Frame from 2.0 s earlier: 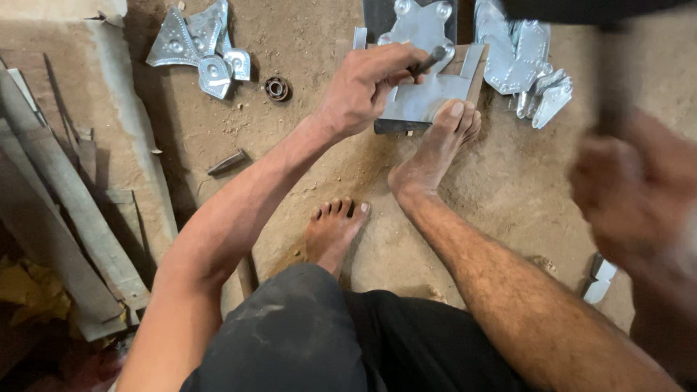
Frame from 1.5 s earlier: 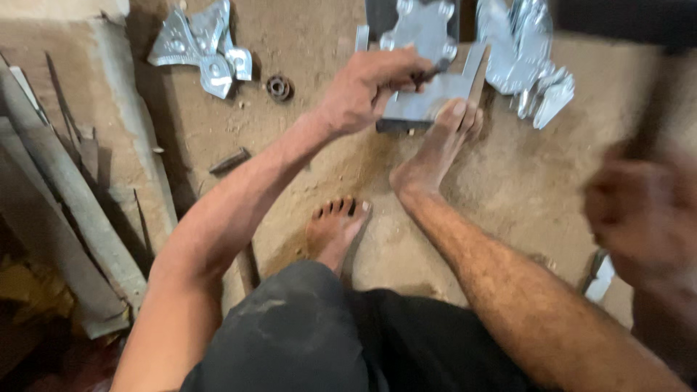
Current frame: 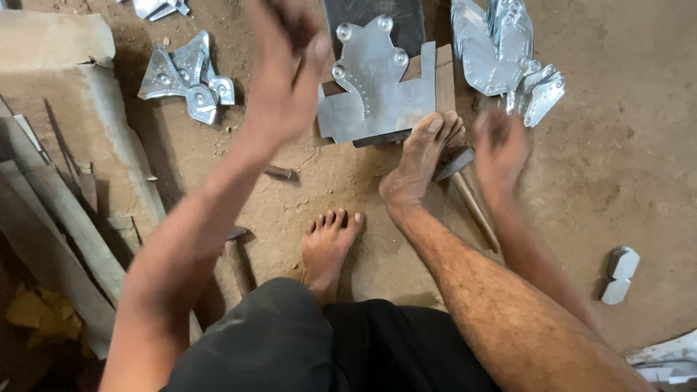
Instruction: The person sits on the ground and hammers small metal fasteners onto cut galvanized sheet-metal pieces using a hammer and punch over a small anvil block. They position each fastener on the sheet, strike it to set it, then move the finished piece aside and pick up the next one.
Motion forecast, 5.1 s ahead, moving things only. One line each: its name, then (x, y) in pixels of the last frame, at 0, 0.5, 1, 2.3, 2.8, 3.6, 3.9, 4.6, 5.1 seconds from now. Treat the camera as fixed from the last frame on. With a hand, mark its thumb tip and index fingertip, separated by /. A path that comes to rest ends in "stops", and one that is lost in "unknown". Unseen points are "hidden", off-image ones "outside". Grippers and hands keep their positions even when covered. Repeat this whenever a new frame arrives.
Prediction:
wooden-handled cross-peen hammer: (464, 189) (491, 179) (569, 109) (596, 120) (576, 101) (508, 110) (515, 117) (499, 158) (618, 151)
long dark steel chisel: (292, 24) (416, 44) (426, 63) (421, 70) (424, 79) (418, 92) (424, 95) (401, 73) (412, 96)
left hand: (323, 41)/(301, 14) (394, 60)/(414, 52) (386, 74)/(419, 60) (374, 79)/(417, 68) (380, 87)/(420, 77) (380, 91)/(420, 85) (381, 96)/(417, 88) (392, 97)/(406, 83) (382, 105)/(411, 94)
right hand: (482, 117)/(488, 116) (487, 192)/(490, 197) (504, 120)/(502, 137) (514, 143)/(502, 151) (535, 129)/(504, 143) (536, 170)/(518, 181) (514, 171)/(503, 182) (495, 191)/(483, 214) (563, 184)/(527, 205)

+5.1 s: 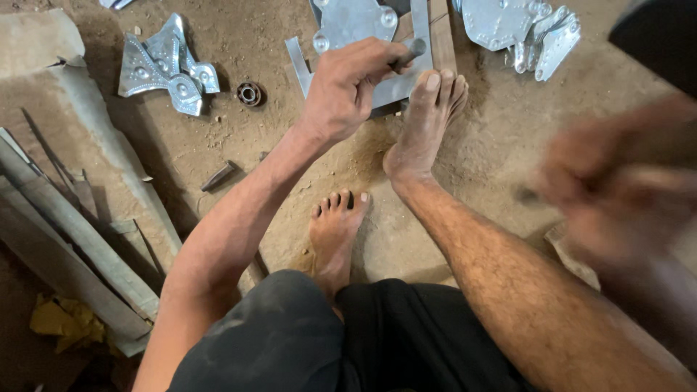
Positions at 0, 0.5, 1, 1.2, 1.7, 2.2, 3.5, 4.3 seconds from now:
wooden-handled cross-peen hammer: (651, 93) (526, 93) (508, 117) (481, 113) (521, 35) (500, 30) (490, 69) (504, 73)
long dark steel chisel: (405, 57) (410, 63) outside (389, 1) (400, 14) (397, 26) (399, 57) (407, 58)
left hand: (373, 72)/(403, 55) (372, 75)/(407, 56) outside (376, 19)/(391, 10) (370, 32)/(396, 14) (358, 38)/(399, 19) (367, 63)/(404, 52) (376, 69)/(401, 61)
right hand: (582, 139)/(541, 167) (532, 120)/(518, 150) (511, 150)/(500, 172) (482, 146)/(477, 170) (506, 104)/(505, 101) (515, 92)/(510, 127) (511, 137)/(507, 155) (503, 132)/(499, 165)

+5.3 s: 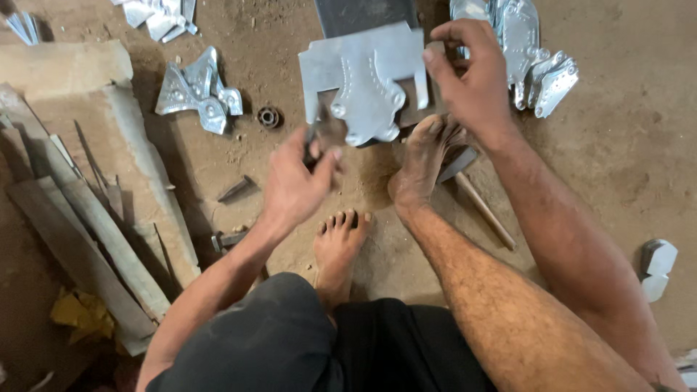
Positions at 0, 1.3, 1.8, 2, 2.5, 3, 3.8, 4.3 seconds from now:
wooden-handled cross-peen hammer: (468, 187) (468, 187) (467, 186) (466, 186) (531, 147) (546, 168) (641, 127) (594, 122)
cut galvanized sheet with side tabs: (365, 78) (366, 61) stops
long dark steel chisel: (316, 139) (268, 75) (297, 26) (398, 33) (429, 74) (435, 73) (435, 79) (435, 84)
brown backing board: (408, 103) (417, 82) (423, 79) stops
left hand: (332, 156)/(317, 157) (319, 82)/(291, 89) (314, 29)/(313, 22) (394, 51)/(411, 41) (398, 83)/(426, 66) (401, 80)/(430, 65) (398, 88)/(432, 70) (396, 89)/(429, 72)
right hand: (428, 58)/(438, 37) (423, 51)/(425, 13) (467, 155)/(484, 141) (459, 197)/(474, 184) (527, 177)/(523, 175) (437, 102)/(451, 74) (558, 152)/(537, 159) (573, 142)/(539, 151)

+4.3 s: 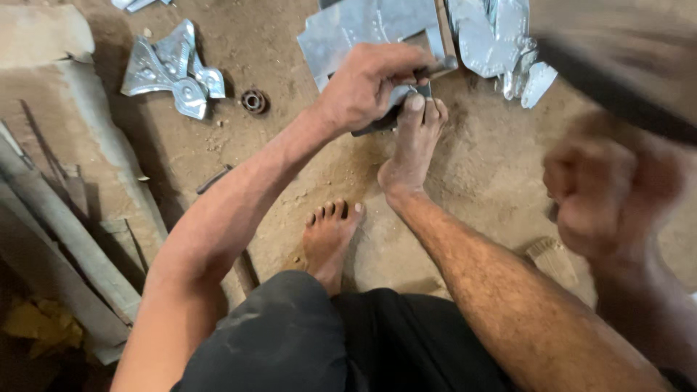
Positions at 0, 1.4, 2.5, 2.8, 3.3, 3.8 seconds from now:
wooden-handled cross-peen hammer: (621, 109) (613, 101) (556, 115) (509, 127) (531, 128) (549, 108)
long dark steel chisel: (433, 69) (432, 59) (431, 49) (380, 23) (379, 60) (386, 60)
left hand: (393, 73)/(429, 56) (395, 66)/(429, 52) (399, 63)/(428, 58) (378, 32)/(380, 28) (358, 73)/(375, 54) (367, 70)/(382, 54)
right hand: (583, 130)/(543, 139) (533, 127)/(524, 152) (538, 142)/(518, 175) (504, 157)/(490, 189) (530, 166)/(511, 182) (490, 123)/(487, 144)

